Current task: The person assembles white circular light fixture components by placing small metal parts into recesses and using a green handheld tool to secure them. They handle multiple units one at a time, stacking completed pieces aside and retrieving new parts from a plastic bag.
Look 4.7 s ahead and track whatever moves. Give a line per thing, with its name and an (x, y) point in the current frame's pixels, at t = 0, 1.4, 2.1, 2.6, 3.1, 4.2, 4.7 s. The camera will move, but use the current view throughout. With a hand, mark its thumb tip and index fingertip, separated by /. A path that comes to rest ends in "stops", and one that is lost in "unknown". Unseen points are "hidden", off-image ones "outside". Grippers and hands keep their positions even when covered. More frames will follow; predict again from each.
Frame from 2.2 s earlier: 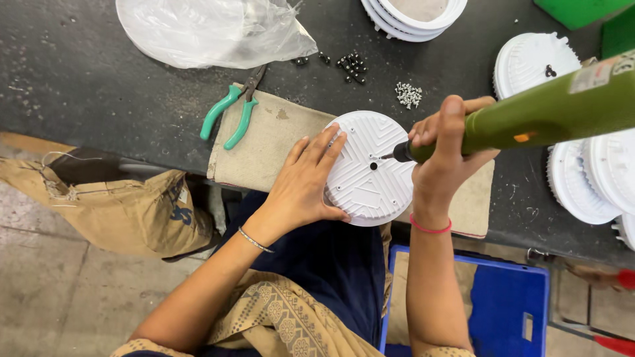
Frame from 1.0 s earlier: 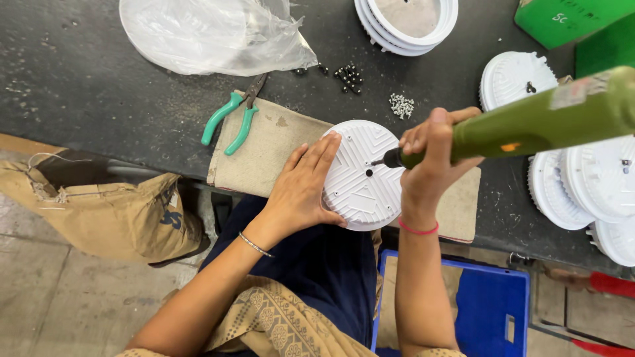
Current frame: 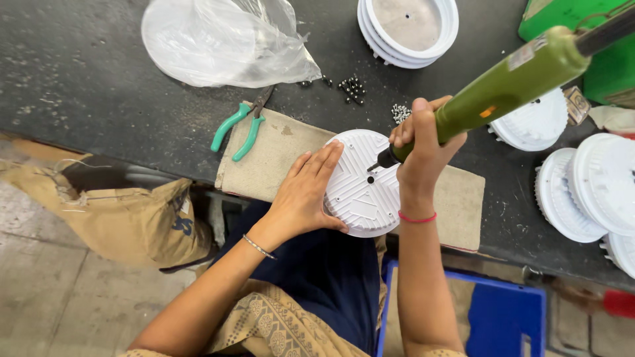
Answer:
green electric screwdriver: (481, 99) (582, 270) (569, 257) (568, 255) (563, 255) (572, 224) (548, 163)
left hand: (343, 233)/(338, 143) (355, 72)/(362, 75) (355, 78)/(359, 75) (357, 65)/(358, 63) (375, 158)/(378, 151) (354, 181)/(379, 171) (345, 190)/(375, 173)
right hand: (420, 100)/(423, 117) (538, 242)/(545, 255) (521, 233)/(533, 244) (514, 231)/(523, 243) (512, 230)/(526, 242) (513, 200)/(527, 209) (479, 146)/(482, 161)

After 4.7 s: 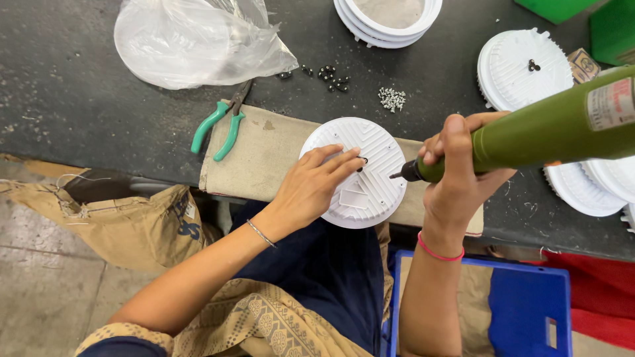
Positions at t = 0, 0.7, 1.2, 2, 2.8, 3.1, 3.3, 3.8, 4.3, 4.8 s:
green electric screwdriver: (541, 132) (500, 112) (479, 106) (489, 105) (472, 107) (462, 100) (491, 112) outside stops
white ribbed round light housing: (354, 173) (355, 171) (354, 170) (354, 171) (351, 170) (352, 170) (352, 173) (352, 174) (314, 177) (349, 181)
small black cable clamp: (363, 161) (363, 160) (363, 160) (363, 161) (360, 159) (360, 159) (360, 159) (360, 159) (337, 170) hidden
left hand: (330, 181)/(359, 160) (333, 176)/(361, 153) (335, 176)/(357, 153) (332, 178)/(355, 153) (329, 172)/(341, 128) (330, 171)/(340, 127) (329, 171)/(337, 126) (315, 231)/(323, 224) (296, 237)/(295, 216) (298, 222)/(310, 210)
right hand: (456, 120)/(461, 135) (429, 99)/(435, 111) (419, 98)/(424, 107) (419, 99)/(425, 110) (411, 100)/(419, 110) (402, 95)/(411, 108) (421, 97)/(427, 110) (432, 149)/(420, 153) (439, 157)/(421, 161) (409, 177)/(408, 165)

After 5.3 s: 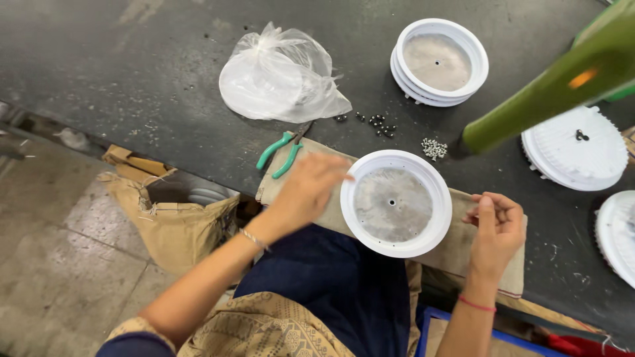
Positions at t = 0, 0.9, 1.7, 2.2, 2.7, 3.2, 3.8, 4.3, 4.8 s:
clear plastic bag: (281, 77) (294, 90) (292, 87) (280, 72) (339, 198) (391, 226) (419, 294) (451, 323) (514, 347)
translucent white diffuser disc: (261, 84) (282, 92) (280, 89) (270, 85) (324, 199) (364, 228) (389, 274) (547, 315) outside
left hand: (326, 187)/(349, 178) (297, 105)/(286, 102) (269, 123)/(260, 114) (271, 107)/(269, 93) (308, 236)/(319, 226) (339, 255)/(343, 255) (364, 286)/(326, 268) (485, 334)/(444, 311) (513, 337)/(494, 317)
right hand: (485, 199)/(486, 197) (481, 203)/(479, 200) (479, 206)/(476, 203) (490, 206)/(491, 204) (393, 233)/(430, 206) (474, 258)/(475, 255) (489, 270)/(463, 257) (448, 309)/(452, 279) (507, 333)/(510, 311)

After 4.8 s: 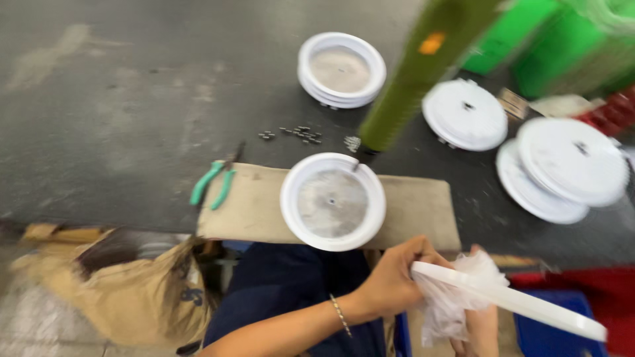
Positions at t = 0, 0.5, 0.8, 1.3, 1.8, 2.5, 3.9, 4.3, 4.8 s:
clear plastic bag: (458, 296) (490, 297) (521, 304) (475, 270) (452, 264) (412, 287) hidden hidden hidden
translucent white diffuser disc: (508, 300) (463, 272) (439, 248) (454, 267) (442, 276) (447, 260) (383, 253) (375, 246) (372, 250)
left hand: (447, 285)/(429, 274) (432, 266)/(420, 223) (400, 240)/(398, 203) (428, 273)/(427, 226) (420, 287)/(430, 238) (417, 269)/(423, 224) (349, 277)/(343, 238) (339, 267)/(327, 230) (335, 265)/(328, 228)
right hand: (456, 286)/(454, 266) (500, 317)/(501, 298) (552, 347)/(549, 322) (477, 294)/(491, 273) (444, 281)/(449, 258) (432, 299)/(423, 287) (496, 231)/(500, 219) (463, 214)/(466, 207) (520, 284)/(531, 283)

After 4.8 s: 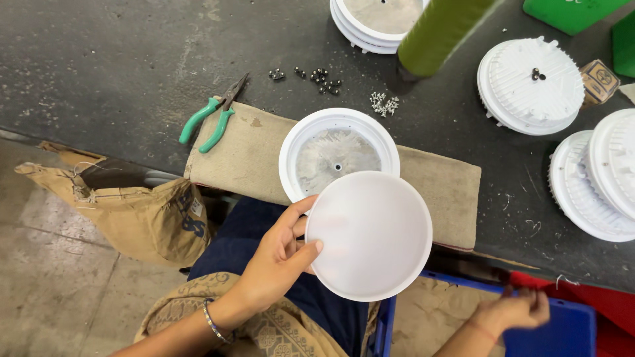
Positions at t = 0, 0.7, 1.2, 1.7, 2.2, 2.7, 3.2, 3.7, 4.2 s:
translucent white diffuser disc: (368, 236) (302, 211) (266, 204) (263, 197) (277, 199) (281, 201) (280, 203) (281, 216) (267, 234)
left hand: (321, 244)/(324, 200) (249, 227)/(251, 181) (212, 239)/(200, 179) (179, 221)/(199, 173) (201, 223)/(211, 179) (208, 193)/(223, 169) (211, 194)/(225, 170) (186, 215)/(203, 179) (260, 232)/(243, 209)
right hand: (530, 291)/(543, 292) (341, 267)/(335, 248) (339, 226)/(346, 201) (334, 215)/(331, 193) (345, 216)/(344, 194) (341, 241)/(350, 213) (335, 243)/(350, 209) (360, 232)/(362, 204) (332, 244)/(336, 217)

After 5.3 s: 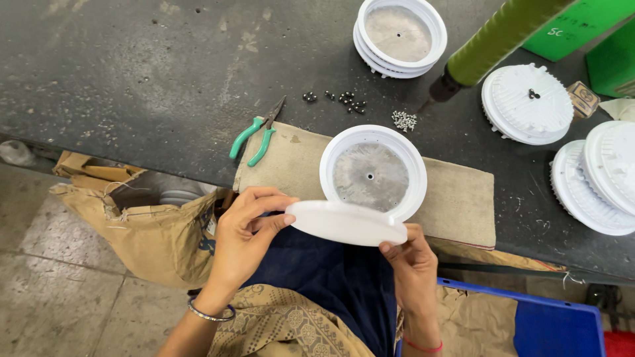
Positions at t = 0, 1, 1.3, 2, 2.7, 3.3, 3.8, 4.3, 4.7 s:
white ribbed round light housing: (373, 176) (373, 176) (373, 176) (373, 176) (373, 176) (378, 171) (392, 166) (354, 227) (377, 209)
small black cable clamp: hidden hidden hidden hidden hidden hidden hidden (364, 222) (380, 197)
translucent white diffuser disc: (345, 223) (374, 173) (375, 172) (375, 173) (374, 173) (374, 175) (380, 187) hidden hidden
left hand: (291, 217)/(294, 201) (339, 175)/(334, 153) (338, 174)/(332, 152) (339, 174)/(332, 151) (339, 174)/(331, 148) (356, 145)/(343, 129) (359, 184)/(343, 154) (335, 267)/(339, 266) (336, 232)/(357, 228)
right hand: (382, 243)/(388, 232) (417, 187)/(424, 177) (415, 190)/(423, 178) (414, 191)/(423, 177) (415, 193)/(424, 178) (407, 222)/(415, 202) (402, 225)/(425, 198) (382, 271)/(383, 256) (400, 242)/(408, 224)

